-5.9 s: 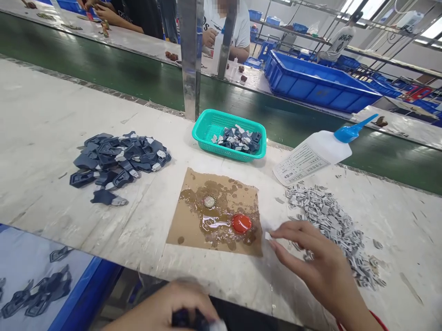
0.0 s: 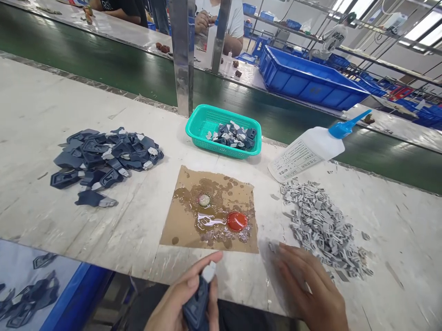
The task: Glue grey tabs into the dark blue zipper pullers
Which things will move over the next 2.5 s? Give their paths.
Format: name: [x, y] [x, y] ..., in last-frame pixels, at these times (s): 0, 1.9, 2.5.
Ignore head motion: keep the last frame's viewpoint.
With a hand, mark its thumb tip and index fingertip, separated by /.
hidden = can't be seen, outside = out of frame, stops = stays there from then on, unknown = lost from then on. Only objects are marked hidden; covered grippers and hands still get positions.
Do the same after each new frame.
bunch of dark blue zipper pullers: hidden [181, 309] [194, 298]
small grey tab: [273, 247] [240, 223] [235, 255]
right hand: [285, 262]/[277, 253] [246, 223]/[245, 224] [241, 255]/[239, 256]

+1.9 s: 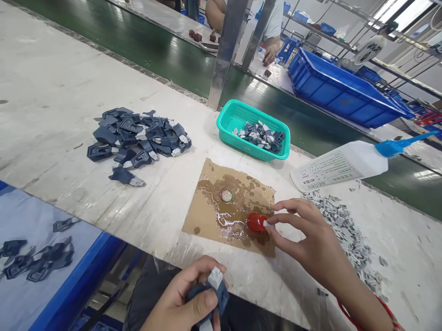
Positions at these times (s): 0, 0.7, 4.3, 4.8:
bunch of dark blue zipper pullers: [211, 296] [223, 288] hidden [222, 276]
small grey tab: [266, 223] [266, 254] hidden hidden
left hand: [219, 289]/[222, 270] [230, 275]/[230, 267] unknown
right hand: [273, 224]/[271, 226] [273, 255]/[273, 256] [300, 262]/[299, 252] [294, 262]/[292, 260]

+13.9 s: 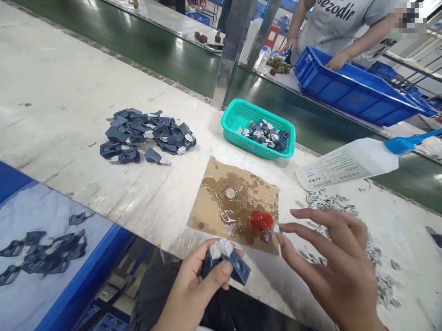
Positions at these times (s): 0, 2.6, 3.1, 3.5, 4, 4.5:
bunch of dark blue zipper pullers: [227, 261] hidden [244, 272] [238, 274] [226, 271] [236, 264]
small grey tab: hidden [293, 261] [294, 261] [292, 245] [268, 219] [271, 217]
right hand: [286, 232]/[285, 232] [304, 263]/[301, 262] [307, 269]/[296, 261] [296, 246]/[297, 246] [274, 218]/[274, 220] [280, 216]/[281, 220]

